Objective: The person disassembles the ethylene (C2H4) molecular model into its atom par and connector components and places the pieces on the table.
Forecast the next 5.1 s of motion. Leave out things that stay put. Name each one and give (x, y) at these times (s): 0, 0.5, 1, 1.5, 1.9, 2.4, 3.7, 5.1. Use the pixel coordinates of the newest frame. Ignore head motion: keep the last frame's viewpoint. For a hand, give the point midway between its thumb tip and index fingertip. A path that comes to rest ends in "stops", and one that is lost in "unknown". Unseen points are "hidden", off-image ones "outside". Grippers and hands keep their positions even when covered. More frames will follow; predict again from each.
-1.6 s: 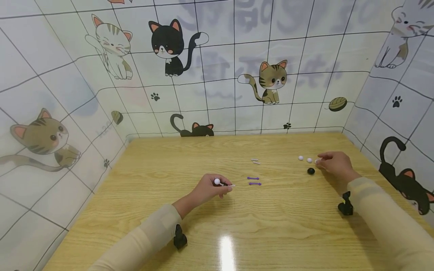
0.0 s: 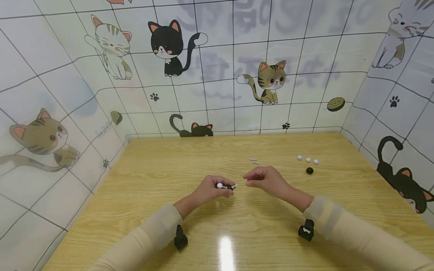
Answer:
short gray connector: (235, 186) (237, 187) (237, 188) (237, 188) (248, 171) (256, 163) (258, 165) hidden
right hand: (248, 181) (241, 187) (239, 189) (240, 188) (252, 171) (262, 163) (261, 165) (257, 167)

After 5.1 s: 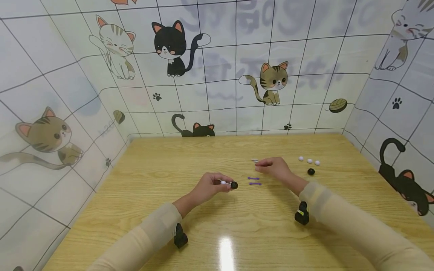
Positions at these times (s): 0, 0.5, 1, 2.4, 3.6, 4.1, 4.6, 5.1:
black atom ball: (234, 185) (237, 185) (237, 185) (242, 184) (268, 177) (278, 176) (299, 174) (317, 172)
right hand: (259, 167) (244, 183) (239, 186) (244, 186) (270, 179) (280, 175) (300, 174) (319, 172)

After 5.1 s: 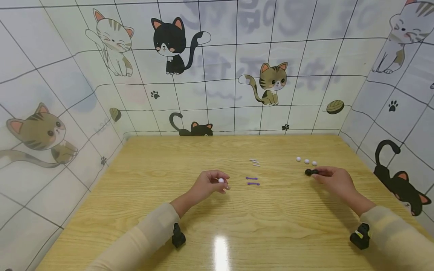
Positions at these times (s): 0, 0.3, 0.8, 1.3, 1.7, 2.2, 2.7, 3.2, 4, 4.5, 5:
white atom ball: (221, 181) (222, 181) (224, 182) (227, 182) (228, 181) (229, 181) (230, 183) (231, 186) (235, 187) (238, 188) (239, 188)
left hand: (231, 182) (232, 182) (233, 184) (234, 185) (234, 183) (233, 184) (234, 184) (235, 189) stops
right hand: (317, 173) (320, 175) (319, 176) (319, 176) (320, 175) (307, 171) (281, 178) (260, 185) (244, 189) (240, 189) (239, 190)

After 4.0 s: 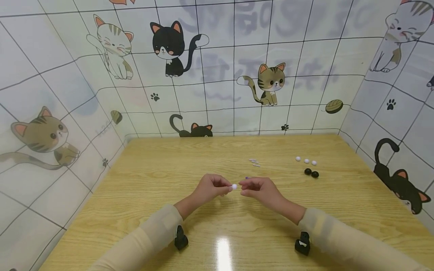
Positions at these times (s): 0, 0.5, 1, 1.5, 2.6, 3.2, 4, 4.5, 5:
white atom ball: (234, 187) (237, 188) (238, 188) (238, 187) (253, 182) (273, 173) (312, 160) (324, 161) (324, 165)
short gray connector: hidden hidden (232, 188) (233, 188) (232, 183) (232, 179) (245, 168) (248, 167) (252, 168)
left hand: (235, 189) (237, 190) (236, 189) (235, 189) (234, 187) (234, 181) (248, 170) (251, 168) (254, 170)
right hand: (243, 188) (239, 188) (238, 190) (239, 189) (255, 184) (275, 173) (313, 160) (325, 160) (326, 164)

